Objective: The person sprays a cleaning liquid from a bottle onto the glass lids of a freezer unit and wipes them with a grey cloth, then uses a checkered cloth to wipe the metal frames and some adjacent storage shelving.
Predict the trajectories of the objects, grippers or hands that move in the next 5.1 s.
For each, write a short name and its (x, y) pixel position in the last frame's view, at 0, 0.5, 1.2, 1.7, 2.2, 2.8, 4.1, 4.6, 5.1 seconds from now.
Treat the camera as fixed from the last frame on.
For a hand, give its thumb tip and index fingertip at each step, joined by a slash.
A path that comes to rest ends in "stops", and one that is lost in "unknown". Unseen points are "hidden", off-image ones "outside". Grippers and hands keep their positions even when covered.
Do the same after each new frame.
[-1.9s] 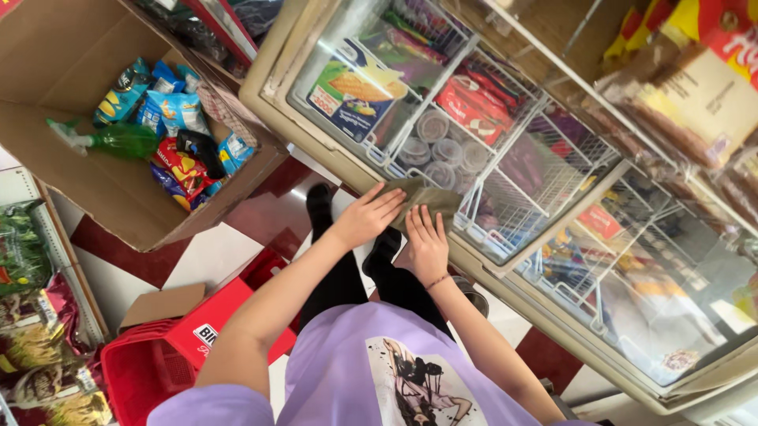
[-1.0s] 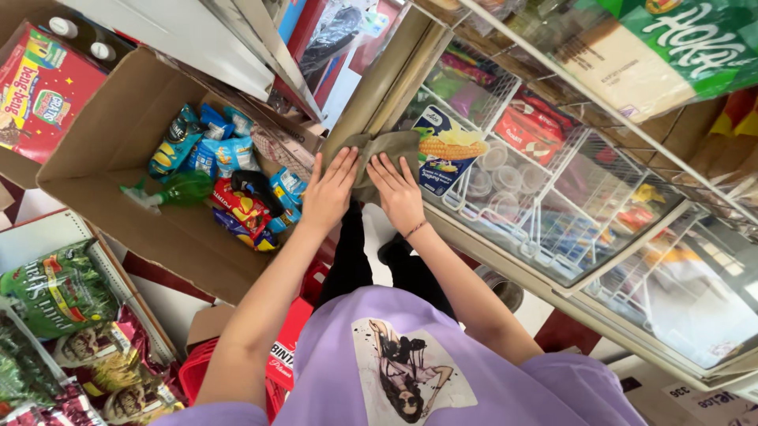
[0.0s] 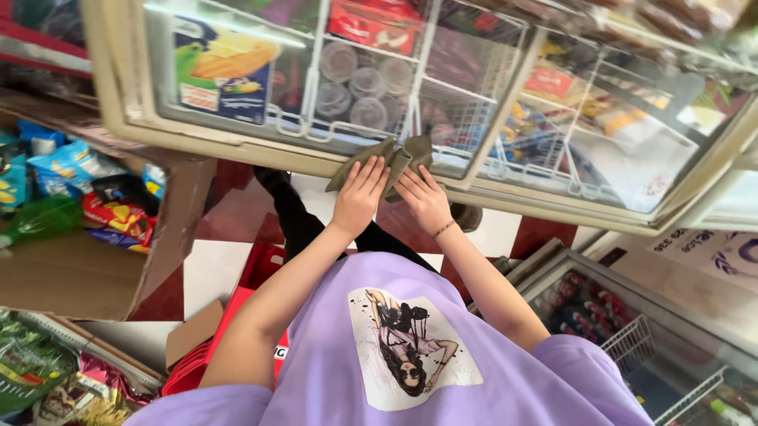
grey-green cloth: (388, 162) (469, 189) (203, 211) (168, 210) (154, 224) (136, 218) hidden (164, 220) (164, 220)
red and white checkered cloth: (117, 143) (117, 143) (117, 143) (117, 143) (117, 143) (119, 139) (92, 212) (271, 158) (253, 122)
left hand: (377, 190)/(386, 168) (460, 203)/(469, 186) (200, 234)/(183, 215) (148, 250)/(143, 226) (114, 241)/(118, 220) (129, 139)/(119, 123) (76, 268)/(41, 233) (216, 191)/(188, 151) (272, 126)/(228, 65)
right hand: (409, 197)/(397, 182) (483, 212)/(479, 201) (217, 227)/(194, 221) (194, 232)/(174, 217) (145, 245)/(122, 227) (123, 231)/(108, 222) (86, 170)/(83, 145) (344, 96)/(358, 96) (309, 85)/(306, 80)

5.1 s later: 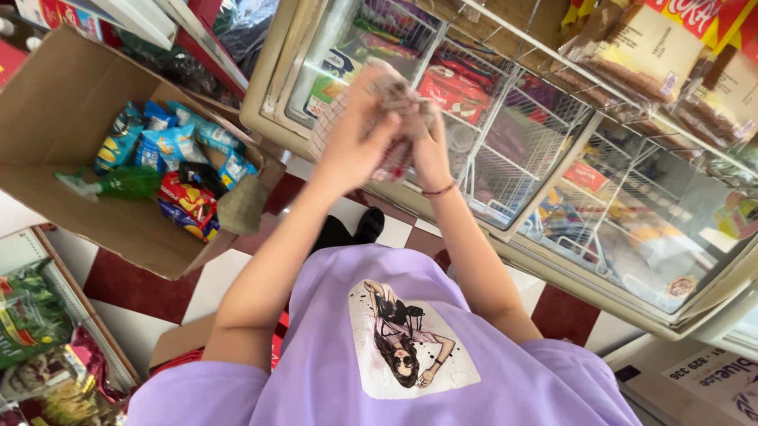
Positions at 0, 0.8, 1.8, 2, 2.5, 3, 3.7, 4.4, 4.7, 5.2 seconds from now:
red and white checkered cloth: (370, 122) (340, 96) (349, 41) (328, 82) (355, 38) (355, 124) (423, 81) (506, 113) (496, 183) (549, 133)
left hand: (393, 121)/(380, 73) (334, 130)/(344, 100) (356, 44)/(365, 9) (323, 111)/(339, 72) (353, 58)/(370, 15) (355, 147)/(369, 113) (419, 109)/(435, 75) (499, 135)/(519, 106) (491, 206)/(512, 180) (549, 147)/(572, 115)
right hand: (413, 109)/(410, 107) (367, 141)/(390, 112) (359, 52)/(371, 16) (326, 117)/(342, 76) (357, 61)/(376, 19) (358, 154)/(371, 119) (423, 117)/(445, 81) (507, 139)/(532, 106) (494, 212)/(515, 184) (551, 152)/(578, 119)

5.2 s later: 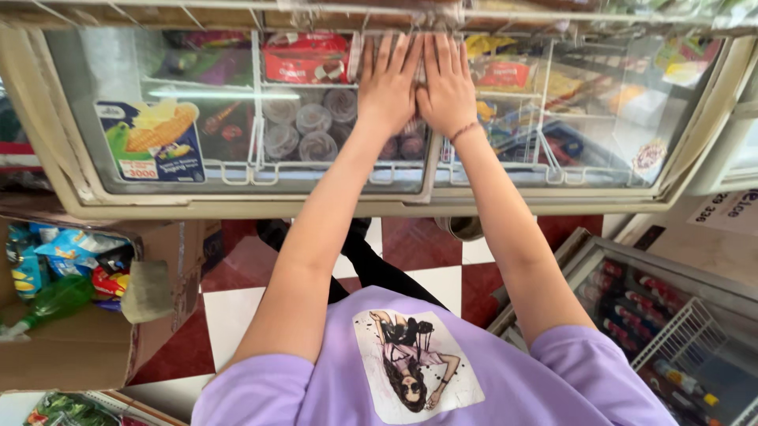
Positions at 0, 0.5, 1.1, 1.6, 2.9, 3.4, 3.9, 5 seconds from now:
red and white checkered cloth: (405, 69) (388, 179) (253, 197) (90, 203) (47, 162) (234, 202) (404, 180) (443, 179)
left hand: (415, 83)/(419, 35) (395, 212)/(401, 179) (261, 221)/(262, 201) (118, 229)/(89, 200) (91, 188)/(51, 149) (256, 230)/(247, 199) (411, 206)/(418, 171) (443, 206)/(456, 176)
right hand: (419, 88)/(429, 35) (400, 216)/(410, 177) (284, 218)/(273, 195) (126, 222)/(95, 197) (108, 184)/(59, 143) (268, 224)/(250, 196) (433, 203)/(426, 172) (476, 204)/(467, 176)

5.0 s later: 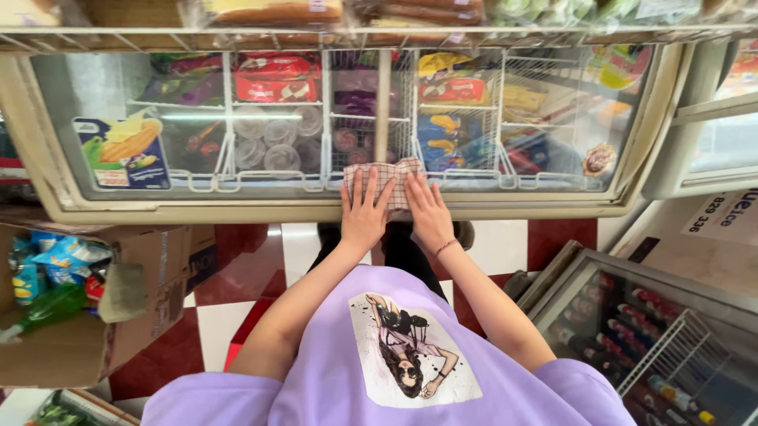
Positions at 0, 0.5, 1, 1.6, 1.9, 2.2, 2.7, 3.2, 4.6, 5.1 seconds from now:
red and white checkered cloth: (384, 185) (430, 154) (432, 80) (462, 82) (481, 140) (498, 127) (525, 114) (562, 86) (620, 133) (670, 100)
left hand: (385, 209)/(392, 180) (428, 167)/(436, 140) (438, 100)/(439, 68) (467, 105)/(473, 74) (476, 162)/(487, 134) (503, 148)/(510, 117) (523, 143)/(537, 111) (562, 99)/(580, 67) (622, 145)/(643, 130) (665, 114)/(687, 105)
right hand: (419, 208)/(407, 181) (451, 168)/(445, 139) (455, 99)/(451, 64) (479, 102)/(479, 68) (498, 157)/(495, 128) (515, 142)/(516, 112) (540, 139)/(544, 106) (572, 100)/(578, 67) (619, 160)/(641, 134) (644, 136)/(686, 117)

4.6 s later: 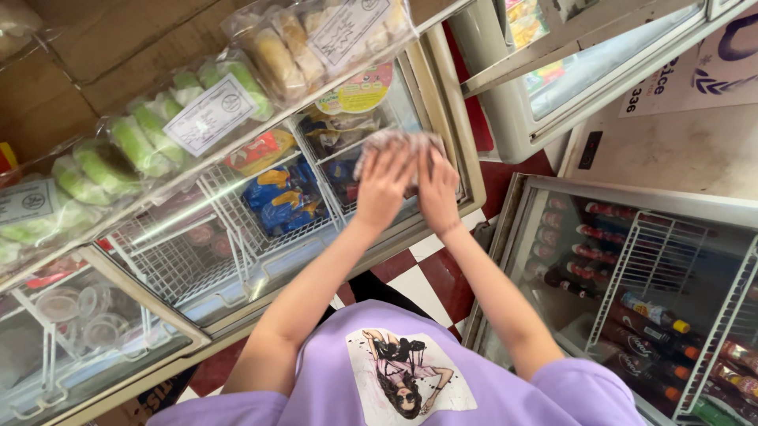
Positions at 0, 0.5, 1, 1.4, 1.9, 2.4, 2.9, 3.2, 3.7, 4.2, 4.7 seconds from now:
red and white checkered cloth: (400, 157) (431, 98) (422, 78) (456, 193) (376, 244) (244, 320) (284, 304) (256, 322) (134, 387) outside outside
left hand: (404, 174)/(416, 150) (430, 120)/(448, 100) (428, 95)/(445, 67) (452, 210)/(471, 191) (375, 268)/(378, 246) (248, 346)/(243, 324) (293, 325)/(290, 306) (263, 342)/(259, 322) (138, 413)/(128, 393) outside outside
right hand: (422, 178)/(425, 146) (435, 141)/(457, 111) (438, 122)/(449, 86) (467, 222)/(471, 199) (400, 259)/(389, 246) (272, 325)/(256, 316) (323, 305)/(304, 299) (296, 319)/(272, 315) (181, 384)/(152, 380) outside outside

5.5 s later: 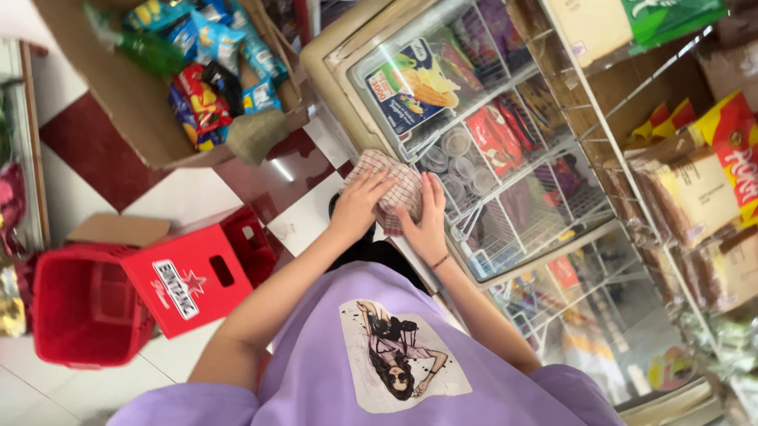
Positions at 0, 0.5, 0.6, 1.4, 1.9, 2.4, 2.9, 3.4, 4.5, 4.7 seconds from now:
red and white checkered cloth: (387, 187) (358, 212) (347, 214) (252, 124) (259, 134) (249, 124) (212, 106) (230, 72) (242, 102) (251, 133)
open cardboard box of snack packets: (178, 65) (178, 65) (178, 65) (178, 65) (178, 65) (178, 65) (178, 65) (215, 71) (212, 100) (220, 122)
left hand: (371, 203)/(394, 179) (335, 241)/(337, 203) (325, 231)/(306, 194) (234, 114)/(225, 88) (248, 117)/(240, 112) (227, 112)/(240, 116) (183, 94)/(201, 101) (105, 98)/(52, 67) (104, 145)/(112, 156) (109, 175)/(115, 183)
right hand: (399, 208)/(422, 175) (369, 216)/(364, 193) (361, 217)/(357, 193) (269, 143)/(278, 133) (266, 137)/(271, 137) (245, 140)/(257, 123) (222, 105)/(226, 91) (232, 68)/(239, 25) (239, 90)/(253, 64) (250, 121)/(262, 96)

